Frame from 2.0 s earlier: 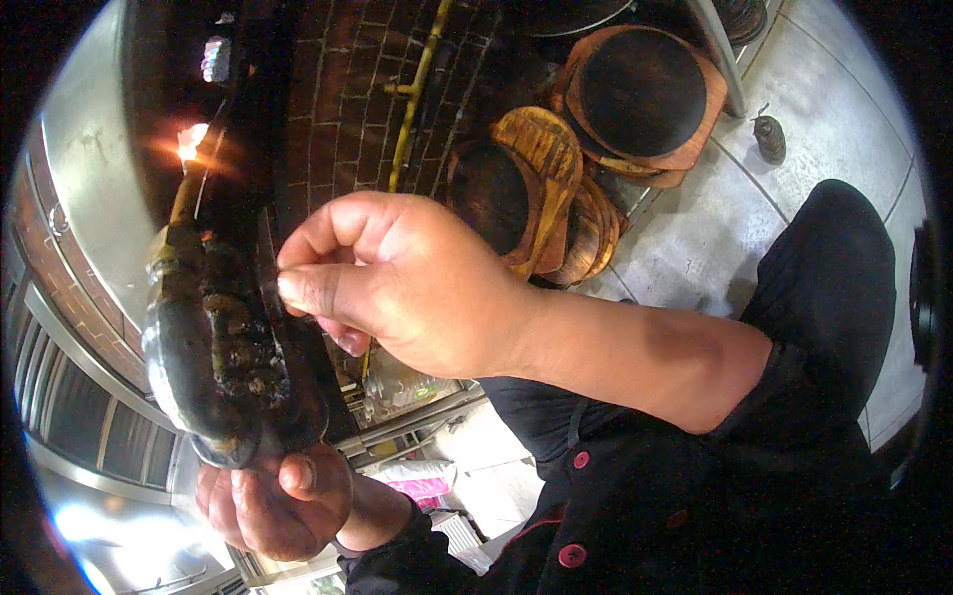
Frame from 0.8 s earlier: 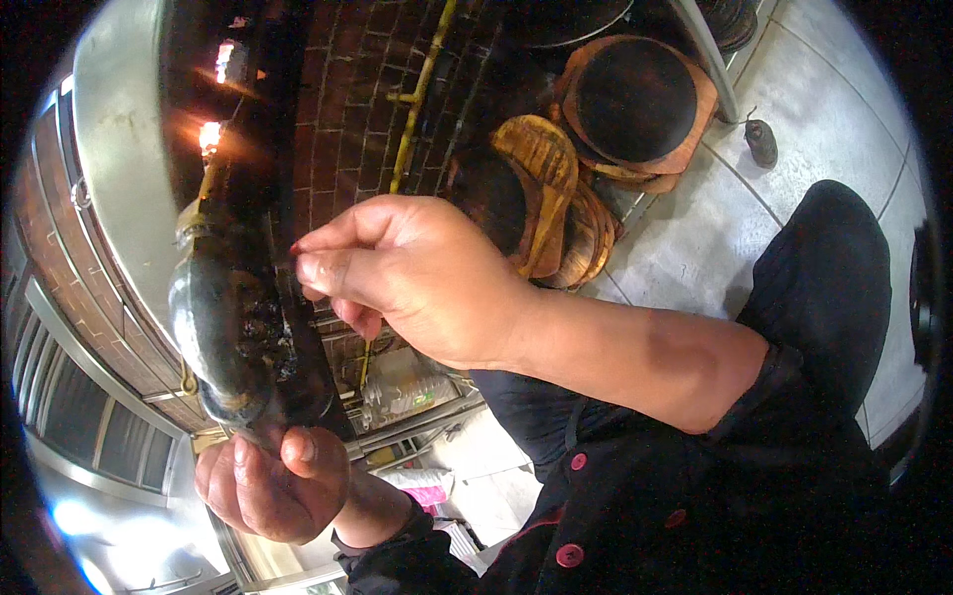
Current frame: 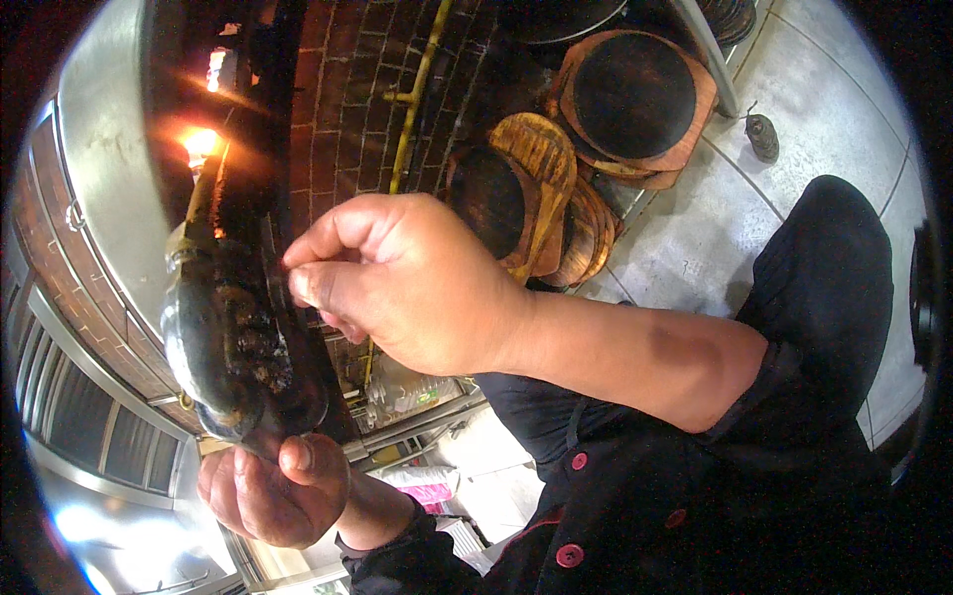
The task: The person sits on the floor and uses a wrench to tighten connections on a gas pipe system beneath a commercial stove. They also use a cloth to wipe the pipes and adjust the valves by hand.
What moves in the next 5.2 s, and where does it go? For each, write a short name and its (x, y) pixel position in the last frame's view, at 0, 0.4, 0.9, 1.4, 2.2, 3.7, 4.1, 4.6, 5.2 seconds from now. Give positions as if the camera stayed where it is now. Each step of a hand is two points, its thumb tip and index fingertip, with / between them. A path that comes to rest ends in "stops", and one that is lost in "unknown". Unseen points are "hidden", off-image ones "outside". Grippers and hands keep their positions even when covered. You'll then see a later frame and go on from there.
left hand: (274, 451)/(237, 460) (278, 457)/(235, 463) (282, 448)/(235, 456) (280, 451)/(235, 455) (282, 452)/(237, 455) (306, 407)/(219, 426) stops

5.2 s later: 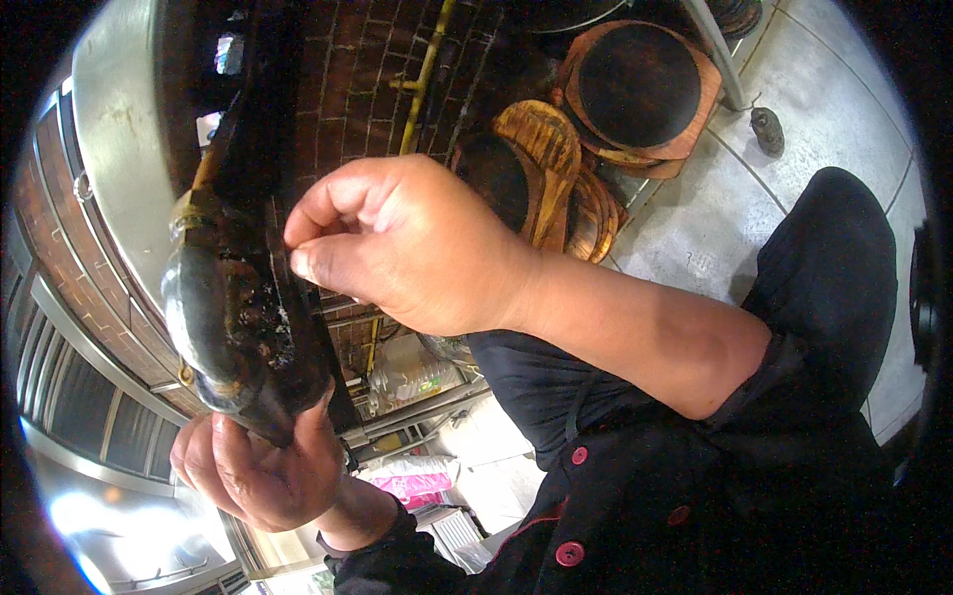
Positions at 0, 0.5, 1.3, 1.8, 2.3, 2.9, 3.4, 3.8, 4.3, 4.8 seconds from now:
left hand: (310, 383)/(220, 402) (318, 392)/(221, 403) (322, 382)/(225, 398) (320, 379)/(221, 402) (315, 389)/(221, 403) (320, 387)/(222, 397) (330, 388)/(261, 379) (317, 401)/(256, 383) stops
right hand: (297, 265)/(291, 254) (298, 253)/(301, 271) (301, 241)/(297, 238) (302, 248)/(299, 254) (300, 249)/(301, 256) (302, 233)/(304, 257) (378, 237)/(352, 200) (390, 159)/(344, 193) (358, 170)/(310, 199) (371, 158)/(337, 177)

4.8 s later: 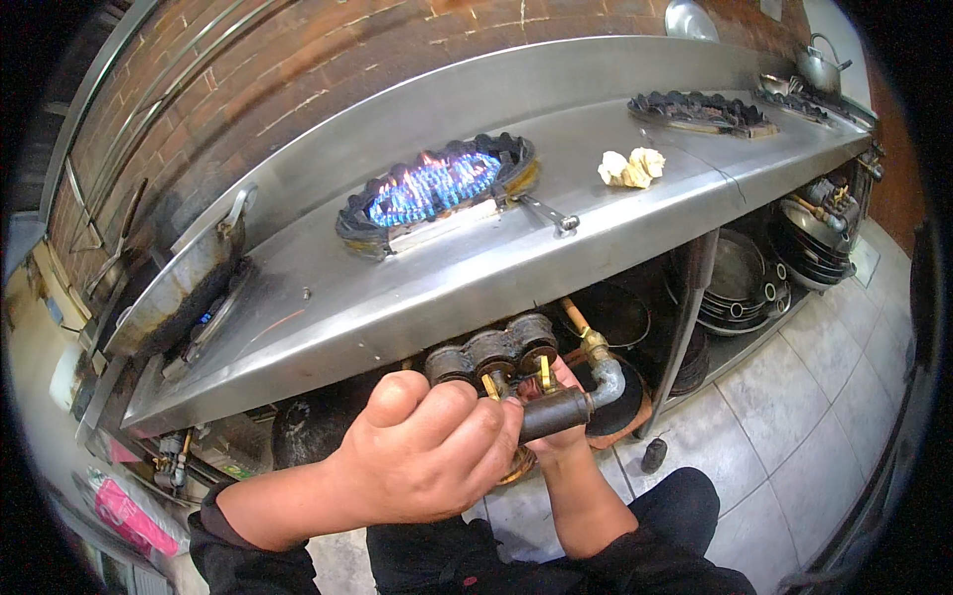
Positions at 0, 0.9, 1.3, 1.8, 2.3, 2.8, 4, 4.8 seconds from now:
left hand: (498, 447)/(507, 411) (494, 443)/(506, 412) (497, 450)/(504, 410) (491, 456)/(494, 413) (498, 452)/(498, 409) (498, 450)/(497, 409) (498, 449)/(494, 407) (485, 443)/(478, 394)
right hand: (561, 358)/(529, 344) (564, 368)/(530, 351) (556, 363)/(517, 353) (539, 365)/(508, 355) (526, 363)/(503, 356) (523, 367)/(504, 365) (517, 360)/(510, 371) (526, 361)/(512, 373)

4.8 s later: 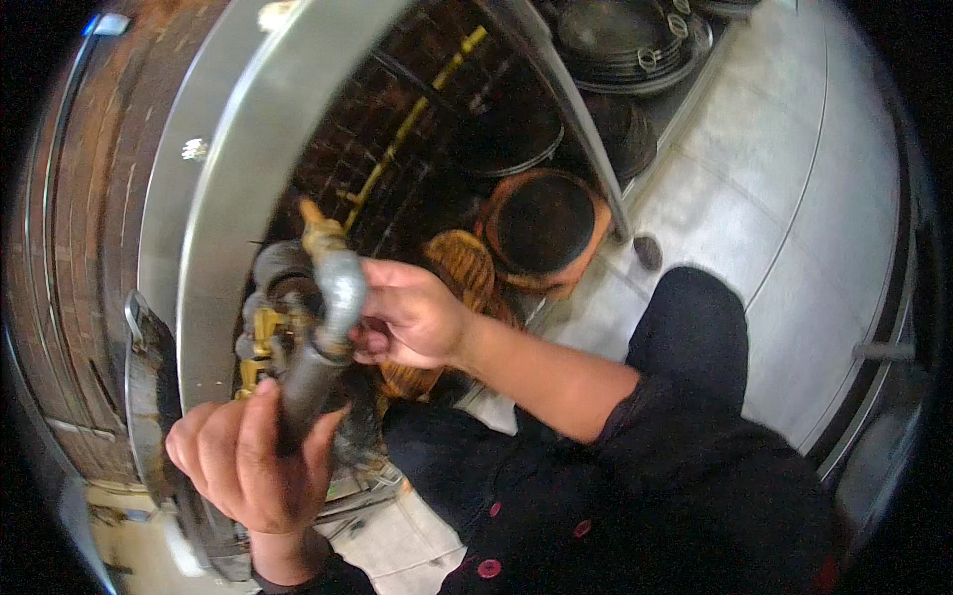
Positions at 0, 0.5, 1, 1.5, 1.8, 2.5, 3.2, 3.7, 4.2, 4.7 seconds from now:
thin copper wire: (183, 403) (183, 403) (183, 403) (183, 403) (183, 403) (183, 403) hidden hidden hidden (314, 337)
left hand: (328, 416)/(258, 387) (288, 410)/(231, 398) (300, 409)/(229, 401) (306, 413)/(229, 404) (302, 411)/(234, 403) (121, 398)/(109, 387) (161, 363)/(159, 359) (352, 373)/(347, 362) (343, 325)/(353, 306) (324, 326)/(333, 305)
right hand: (345, 283)/(341, 305) (316, 288)/(321, 332) (313, 291)/(311, 322) (313, 292)/(303, 311) (317, 288)/(323, 323) (443, 186)/(399, 234) (613, 68)/(517, 133) outside/(469, 92) (251, 525)/(162, 456) (285, 442)/(201, 433)

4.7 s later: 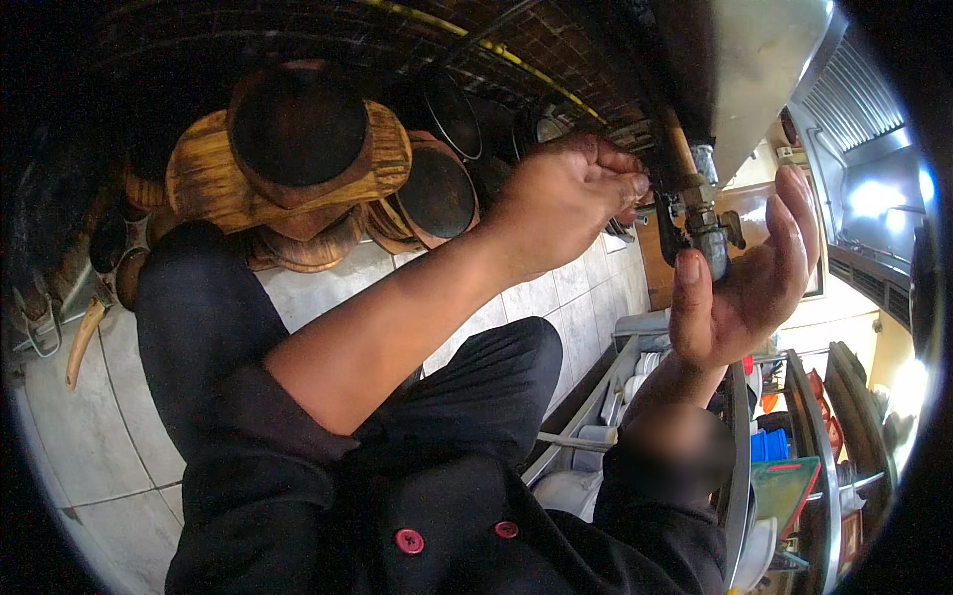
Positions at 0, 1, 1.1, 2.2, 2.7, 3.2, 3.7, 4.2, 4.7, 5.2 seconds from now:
left hand: (640, 183)/(639, 181) (638, 170)/(648, 181) (637, 170)/(648, 182) (631, 177)/(643, 186) (632, 179)/(643, 185) (632, 179)/(643, 183) (632, 180)/(642, 197) (630, 181)/(644, 182) (631, 180)/(639, 180) (622, 173)/(633, 179)
right hand: (694, 254)/(794, 202) (689, 243)/(730, 243) (690, 243)/(730, 244) (692, 248)/(727, 263) stops

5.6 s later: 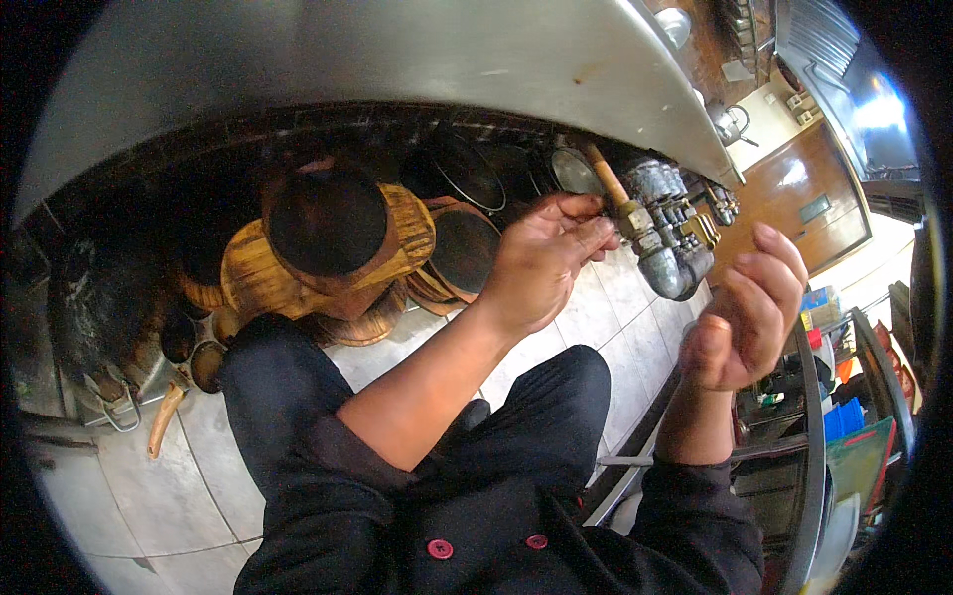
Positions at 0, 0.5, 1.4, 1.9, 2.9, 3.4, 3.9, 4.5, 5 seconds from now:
left hand: (590, 209)/(603, 206) (542, 207)/(560, 197) (479, 200)/(518, 185) (434, 195)/(464, 192) (452, 198)/(480, 188) (432, 204)/(460, 195) (447, 201)/(470, 186) (453, 207)/(480, 191) (466, 210)/(486, 191)
right hand: (702, 309)/(727, 277) (638, 264)/(639, 268) (593, 252)/(575, 267) (592, 256)/(574, 272) (587, 258)/(573, 274) stops

